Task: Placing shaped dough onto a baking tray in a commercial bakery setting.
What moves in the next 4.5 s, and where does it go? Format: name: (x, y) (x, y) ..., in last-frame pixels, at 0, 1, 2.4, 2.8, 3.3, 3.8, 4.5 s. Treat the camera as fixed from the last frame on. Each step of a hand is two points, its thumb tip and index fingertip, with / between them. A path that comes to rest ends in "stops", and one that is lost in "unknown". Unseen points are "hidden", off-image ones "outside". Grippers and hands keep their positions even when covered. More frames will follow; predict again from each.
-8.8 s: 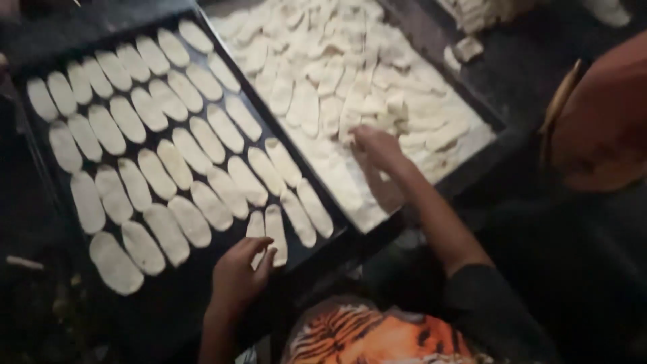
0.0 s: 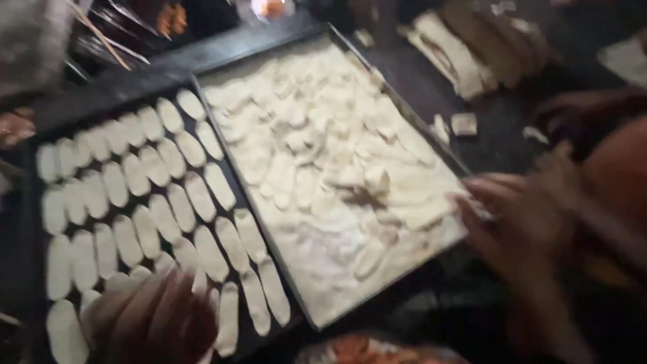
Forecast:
flat oval dough piece: hidden hidden (188, 333) (178, 350) stops
flat oval dough piece: hidden (412, 207) (226, 312) (212, 334) (197, 337) stops
flat oval dough piece: hidden hidden hidden hidden hidden (377, 169) (351, 239)
right hand: (455, 213)/(454, 198) (421, 221)/(422, 216) outside outside (368, 241)/(376, 235) (391, 263)/(393, 256) (369, 264)/(363, 238)

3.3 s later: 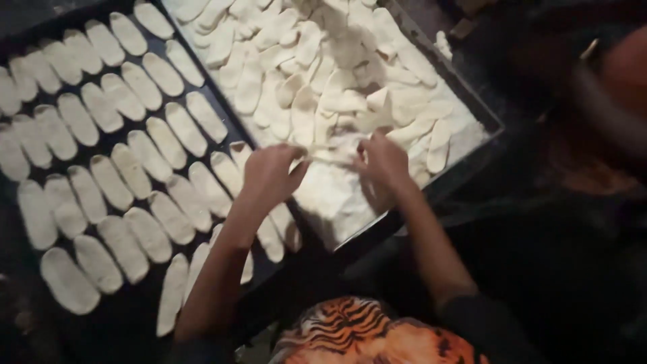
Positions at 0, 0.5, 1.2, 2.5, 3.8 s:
flat oval dough piece: hidden (368, 83) (348, 151) (296, 159) (292, 161)
narrow oval dough piece: hidden hidden hidden (374, 165) (354, 167)
left hand: (307, 164)/(302, 159) (388, 109)/(380, 101) (364, 180)/(366, 161) (311, 184)/(309, 178) (306, 180)/(303, 177)
right hand: (359, 161)/(366, 155) (383, 178)/(385, 172) (366, 176)/(358, 152) (408, 171)/(424, 137) (371, 179)/(380, 172)

